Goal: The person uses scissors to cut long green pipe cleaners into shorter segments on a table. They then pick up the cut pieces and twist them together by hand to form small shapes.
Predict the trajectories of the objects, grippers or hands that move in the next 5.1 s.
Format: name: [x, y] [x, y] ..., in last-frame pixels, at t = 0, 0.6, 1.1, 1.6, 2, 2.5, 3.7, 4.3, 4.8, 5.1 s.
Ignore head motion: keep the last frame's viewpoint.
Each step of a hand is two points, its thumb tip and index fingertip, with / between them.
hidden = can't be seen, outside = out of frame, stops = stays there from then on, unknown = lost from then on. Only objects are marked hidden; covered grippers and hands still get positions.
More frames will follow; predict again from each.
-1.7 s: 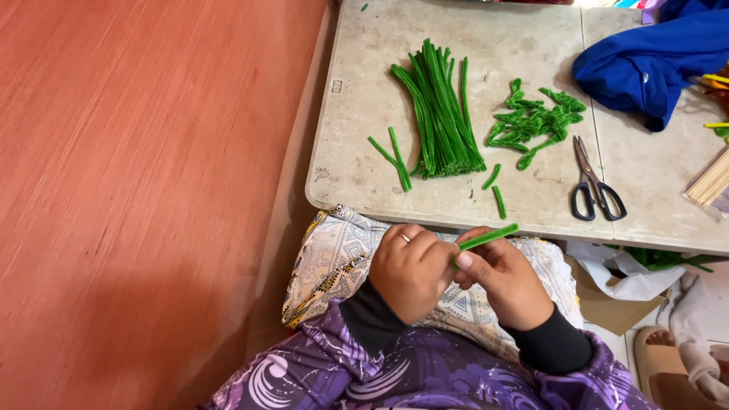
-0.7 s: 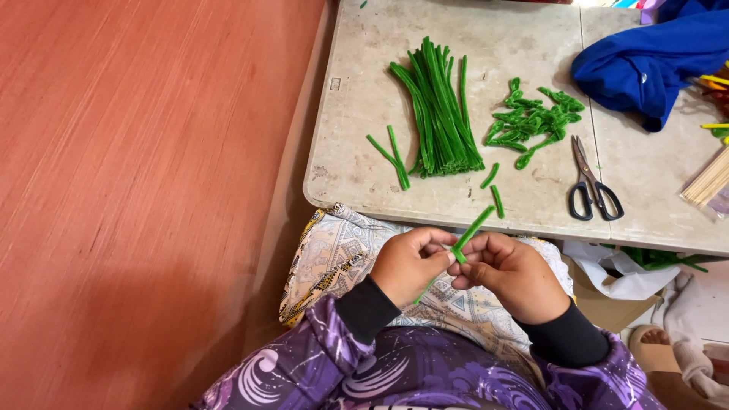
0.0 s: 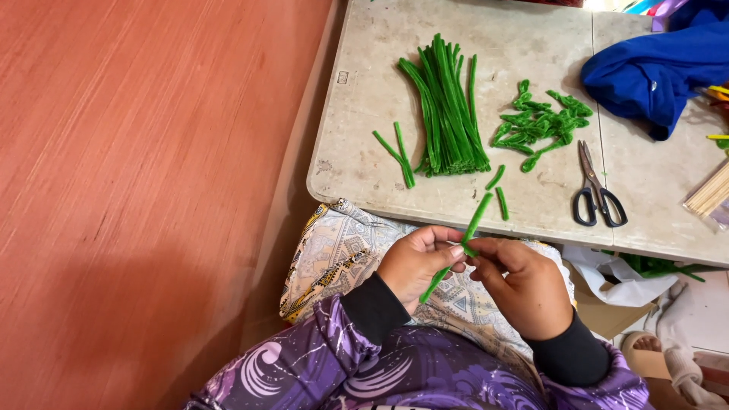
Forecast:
green pipe cleaner twist: [466, 245] [466, 241] [470, 242] [467, 252] [472, 251] [461, 262] [472, 276] [469, 276] [474, 263] [468, 273]
left hand: [460, 252]/[463, 242] [462, 245]/[461, 238] [465, 247]/[470, 235] [463, 251]/[462, 251] [467, 256]/[466, 252] [460, 253]/[454, 256] [477, 274]/[462, 265] [476, 266]/[473, 280] [476, 276]/[464, 262] [471, 264]/[447, 280]
right hand: [482, 262]/[470, 246] [504, 246]/[484, 234] [475, 264]/[481, 241] [477, 269]/[476, 243] [475, 266]/[473, 260] [470, 264]/[473, 262] [480, 279]/[477, 279] [484, 285]/[484, 274] [477, 275]/[474, 275] [477, 276]/[480, 277]

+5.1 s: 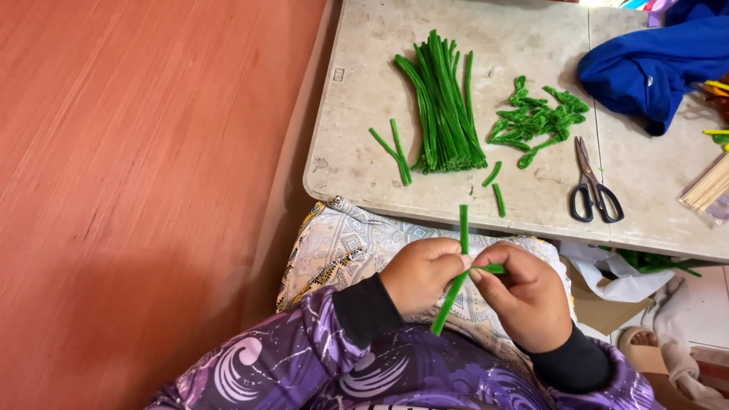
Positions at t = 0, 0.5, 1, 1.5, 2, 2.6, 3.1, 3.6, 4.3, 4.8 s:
green pipe cleaner twist: [466, 269] [479, 253] [469, 258] [469, 259] [464, 257] [465, 266] [472, 268] [470, 282] [475, 263] [476, 264]
left hand: [468, 260]/[444, 277] [448, 245]/[441, 258] [461, 259]/[446, 271] [478, 262]/[454, 268] [467, 255]/[446, 265] [462, 278]/[446, 285] [462, 258]/[458, 263] [463, 272]/[456, 274] [461, 257]/[458, 254] [470, 256]/[471, 255]
right hand: [475, 272]/[477, 273] [487, 260]/[485, 258] [477, 266]/[475, 267] [479, 266]/[479, 263] [479, 268]/[483, 261] [475, 261]/[455, 242] [480, 278]/[477, 278] [469, 292]/[470, 296] [472, 273]/[474, 283] [470, 271]/[468, 277]

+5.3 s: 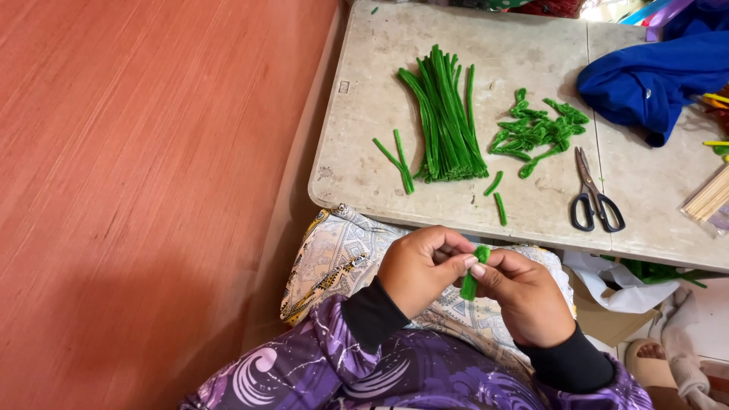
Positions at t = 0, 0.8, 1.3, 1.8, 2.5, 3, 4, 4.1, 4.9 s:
green pipe cleaner twist: [475, 268] [479, 271] [474, 263] [468, 262] [471, 268] [474, 272] [489, 283] [481, 280] [484, 259]
left hand: [472, 260]/[470, 253] [471, 257]/[454, 262] [469, 254]/[457, 268] [456, 240]/[448, 250] [465, 278]/[448, 286] [468, 277]/[461, 285] [476, 284]/[477, 283] [464, 282]/[461, 283] [465, 265]/[468, 261]
right hand: [475, 268]/[473, 278] [466, 280]/[478, 269] [481, 271]/[478, 261] [478, 272]/[482, 260] [474, 278]/[468, 268] [486, 273]/[482, 268] [492, 273]/[487, 274] [483, 265]/[485, 269] [555, 247]/[505, 235]

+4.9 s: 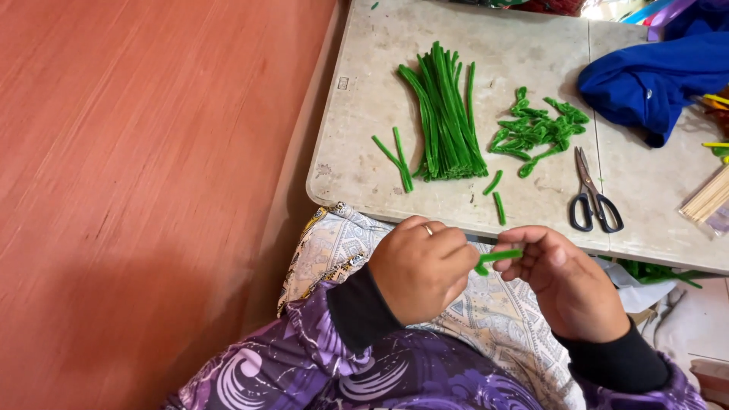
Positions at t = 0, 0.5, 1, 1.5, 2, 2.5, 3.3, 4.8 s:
green pipe cleaner twist: [484, 261] [496, 263] [503, 293] [516, 284] [505, 300] [500, 285] [495, 286] [496, 300]
left hand: [466, 267]/[469, 263] [488, 267]/[478, 271] [494, 292]/[492, 304] [493, 273]/[494, 282] [487, 298]/[483, 301] [478, 284]/[478, 284] [476, 286]/[474, 295] [486, 297]/[478, 308]
right hand: [556, 250]/[506, 236] [497, 276]/[490, 260] [515, 292]/[503, 292] [597, 244]/[502, 284] [518, 302]/[508, 296] [518, 288]/[499, 279] [552, 255]/[505, 271] [510, 305]/[508, 312]

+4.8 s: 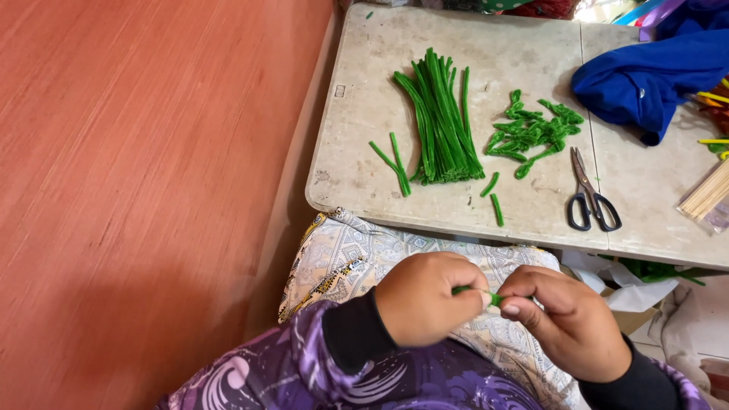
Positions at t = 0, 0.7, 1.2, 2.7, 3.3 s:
green pipe cleaner twist: [492, 298] [487, 308] [484, 260] [467, 260] [473, 256]
left hand: [482, 296]/[475, 307] [492, 305]/[492, 314] [461, 245]/[473, 248] [477, 269]/[464, 269] [479, 267]/[482, 252]
right hand: [506, 303]/[505, 311] [502, 314]/[513, 301] [501, 274]/[498, 275] [481, 283]/[482, 266] [478, 278]/[475, 275]

